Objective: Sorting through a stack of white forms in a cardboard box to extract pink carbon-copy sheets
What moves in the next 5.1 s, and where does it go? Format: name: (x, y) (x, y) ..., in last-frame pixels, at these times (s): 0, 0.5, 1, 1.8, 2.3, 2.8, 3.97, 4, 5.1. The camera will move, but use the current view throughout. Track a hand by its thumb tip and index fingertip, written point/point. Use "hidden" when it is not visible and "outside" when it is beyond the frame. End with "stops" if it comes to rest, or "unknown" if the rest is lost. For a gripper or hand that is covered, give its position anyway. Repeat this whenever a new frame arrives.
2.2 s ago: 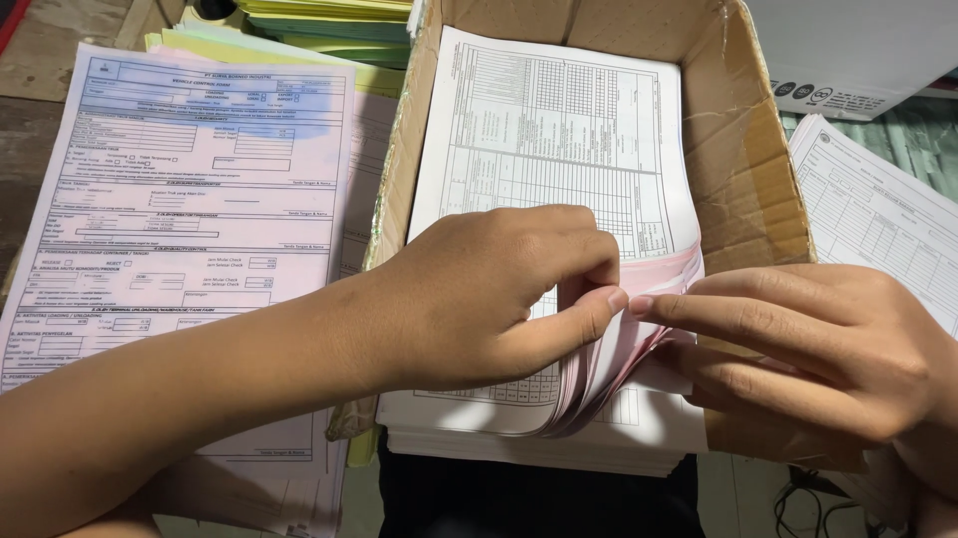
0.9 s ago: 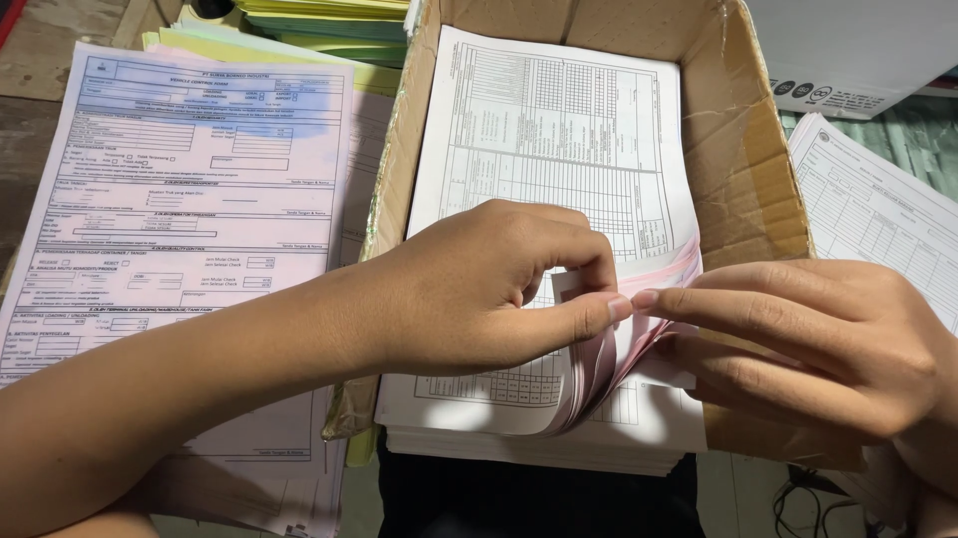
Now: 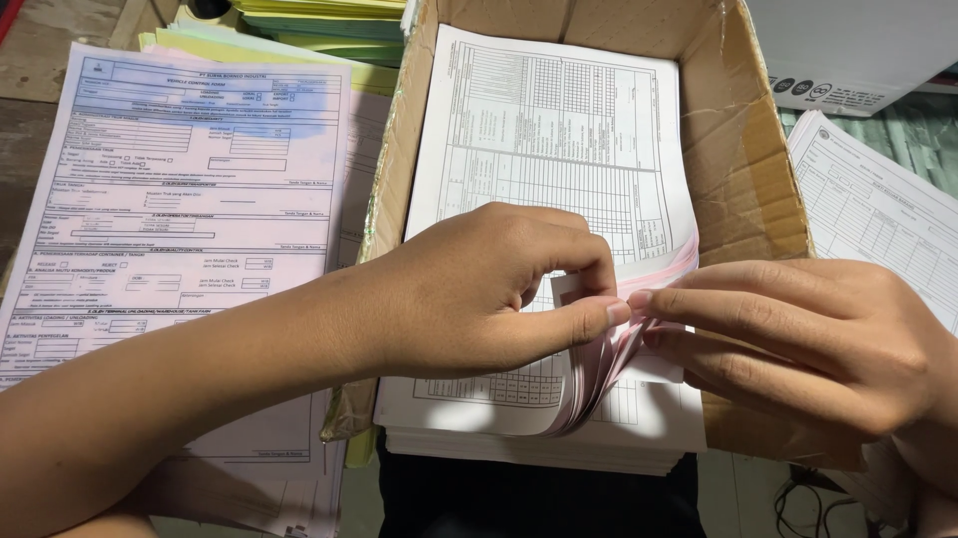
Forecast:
bundle of pink forms with a white printed table sheet on top: (546, 223) (551, 227) (551, 228) (556, 231) (556, 231) (560, 233) stops
left hand: (615, 317)/(599, 328) (617, 343)/(600, 326) (611, 318)/(592, 309) (576, 398)/(589, 380) (578, 389)/(596, 394) (583, 368)/(564, 361) (597, 355)/(635, 293) (594, 356)/(664, 274) (594, 362)/(555, 351)
right hand: (695, 365)/(669, 327) (706, 358)/(680, 293) (688, 337)/(649, 306) (655, 315)/(681, 270) (685, 451)/(690, 394) (667, 337)/(678, 247) (676, 302)/(684, 276) (676, 299)/(682, 276) (670, 334)/(668, 250)

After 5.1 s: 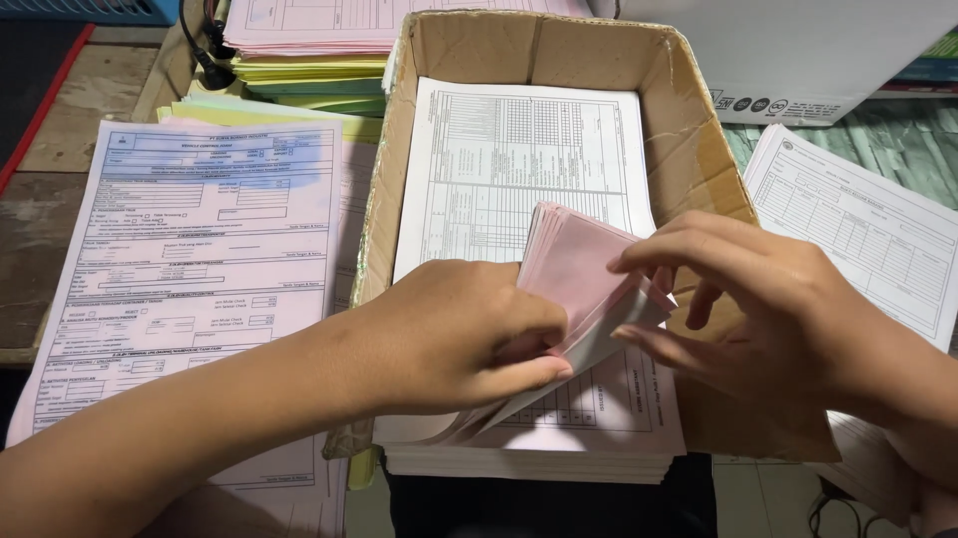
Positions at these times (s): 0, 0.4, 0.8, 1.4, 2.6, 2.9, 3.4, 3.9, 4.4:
left hand: (561, 371)/(526, 363) (557, 398)/(516, 360) (565, 406)/(506, 357) (548, 386)/(558, 378) (572, 386)/(520, 366) (561, 373)/(518, 362) (557, 362)/(619, 310) (569, 364)/(557, 349) (569, 384)/(526, 345)
right hand: (626, 341)/(613, 264) (640, 314)/(629, 289) (646, 305)/(644, 304) (679, 468)/(657, 397) (637, 317)/(637, 295) (631, 332)/(662, 266) (655, 420)/(657, 396) (624, 332)/(613, 282) (627, 318)/(627, 290)

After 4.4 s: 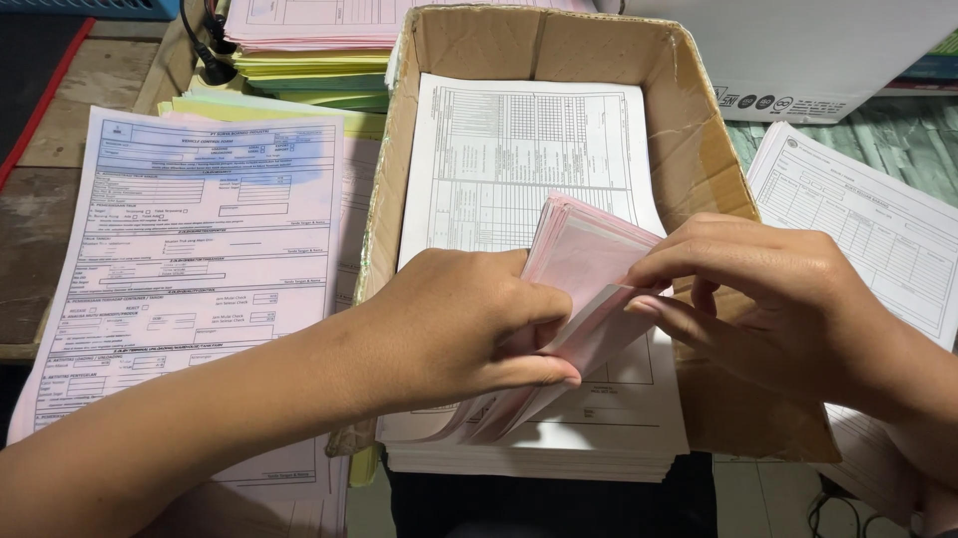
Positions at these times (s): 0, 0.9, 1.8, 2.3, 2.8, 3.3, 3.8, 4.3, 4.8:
bundle of pink forms with a white printed table sheet on top: (528, 250) (528, 250) (529, 254) (528, 256) (532, 255) (530, 247) (538, 254) (533, 252) (628, 286)
left hand: (574, 382)/(531, 342) (564, 355)/(614, 280) (531, 391)/(609, 345) (532, 355)/(547, 323) (538, 375)/(530, 351) (569, 401)/(569, 344) (534, 427)/(575, 332) (536, 326)/(524, 314) (671, 432)/(672, 354)
right hand: (633, 315)/(633, 287) (640, 295)/(642, 270) (670, 301)/(717, 285) (659, 273)/(688, 263) (675, 334)/(724, 247) (285, 263)/(347, 280) (317, 277)/(337, 287) (659, 184)/(759, 229) (756, 515)/(668, 362)

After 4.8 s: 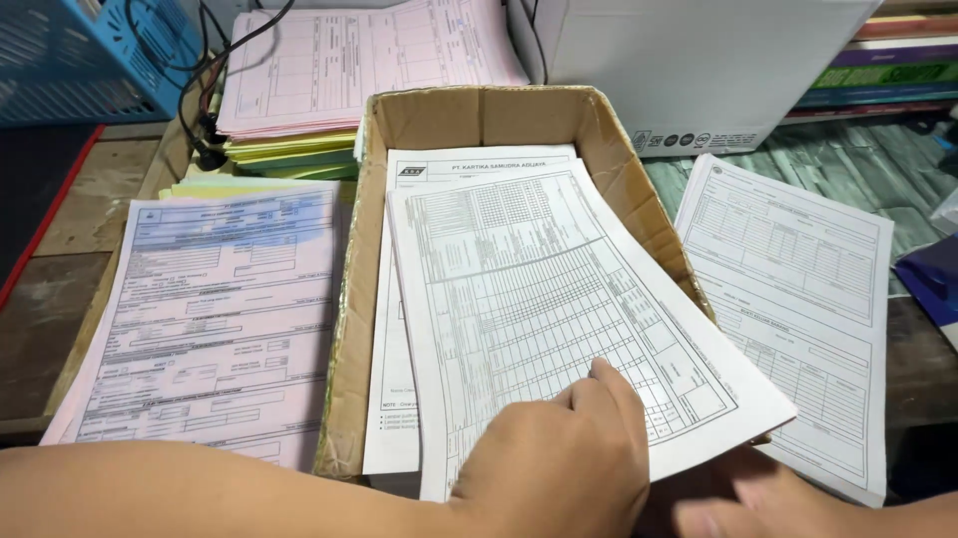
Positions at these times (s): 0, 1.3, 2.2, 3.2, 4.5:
bundle of pink forms with a white printed table sheet on top: (557, 306) outside (907, 220) (869, 232) (911, 238)
left hand: (603, 426)/(598, 360) (806, 55)/(810, 17) (711, 148)/(719, 127) (683, 171)/(675, 160) (697, 165)/(692, 161)

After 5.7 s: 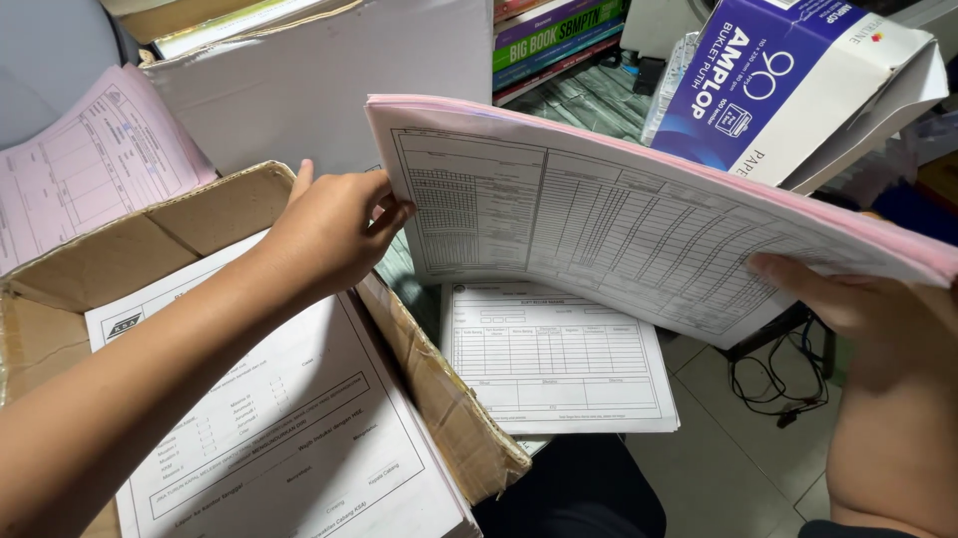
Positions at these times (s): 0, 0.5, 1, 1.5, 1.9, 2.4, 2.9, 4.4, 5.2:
bundle of pink forms with a white printed table sheet on top: (599, 224) (599, 183) (551, 273) (536, 292) (534, 281) (540, 284) (543, 283) stops
left hand: (405, 205)/(398, 220) (382, 69)/(385, 87) (401, 178)/(398, 193) (400, 223)/(385, 233) (416, 213)/(392, 194) (429, 176)/(436, 162) (401, 196)/(421, 163) (377, 200)/(414, 164) (399, 199)/(417, 167)
right hand: (761, 268)/(763, 246) (745, 217)/(754, 163) (675, 284)/(650, 245) (689, 272)/(668, 252) (683, 258)/(664, 240) (683, 313)/(652, 266) (683, 291)/(655, 261) (683, 309)/(647, 254) (683, 317)/(653, 256)

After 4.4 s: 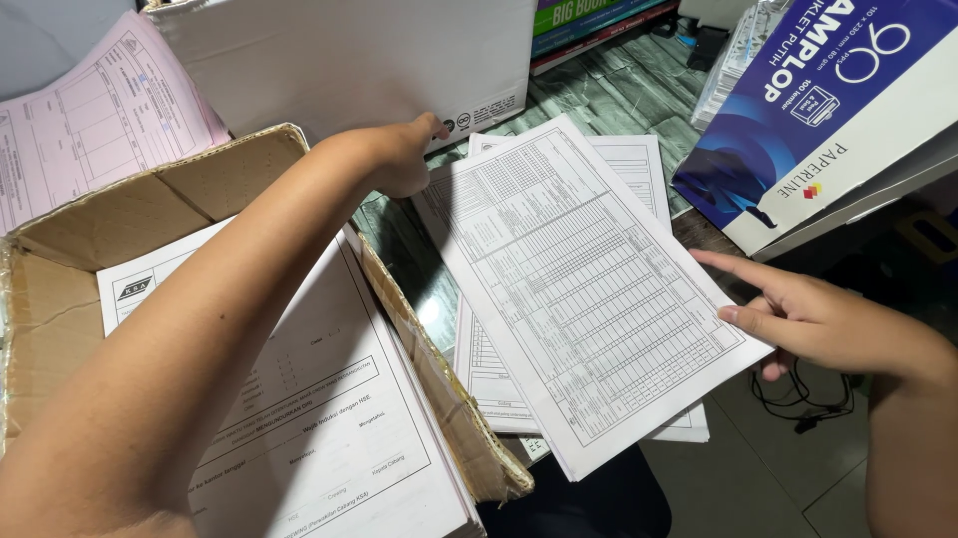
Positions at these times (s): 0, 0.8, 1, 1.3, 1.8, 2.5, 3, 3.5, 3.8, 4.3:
bundle of pink forms with a white printed table sheet on top: (576, 281) (575, 277) (570, 278) (564, 282) (564, 282) (568, 283) (568, 284) (540, 296) stops
left hand: (398, 175)/(440, 137) (421, 175)/(443, 140) (425, 143)/(448, 125) (345, 212)/(359, 170) outside/(295, 462) outside/(329, 478) outside/(319, 493) outside/(310, 524) outside outside
right hand: (724, 318)/(688, 253) (723, 327)/(695, 256) (719, 332)/(738, 255) (661, 365)/(696, 267) (617, 426)/(613, 308) (701, 422)/(652, 321) (697, 425)/(643, 323) (656, 437)/(600, 318) outside/(402, 501) outside/(366, 515)

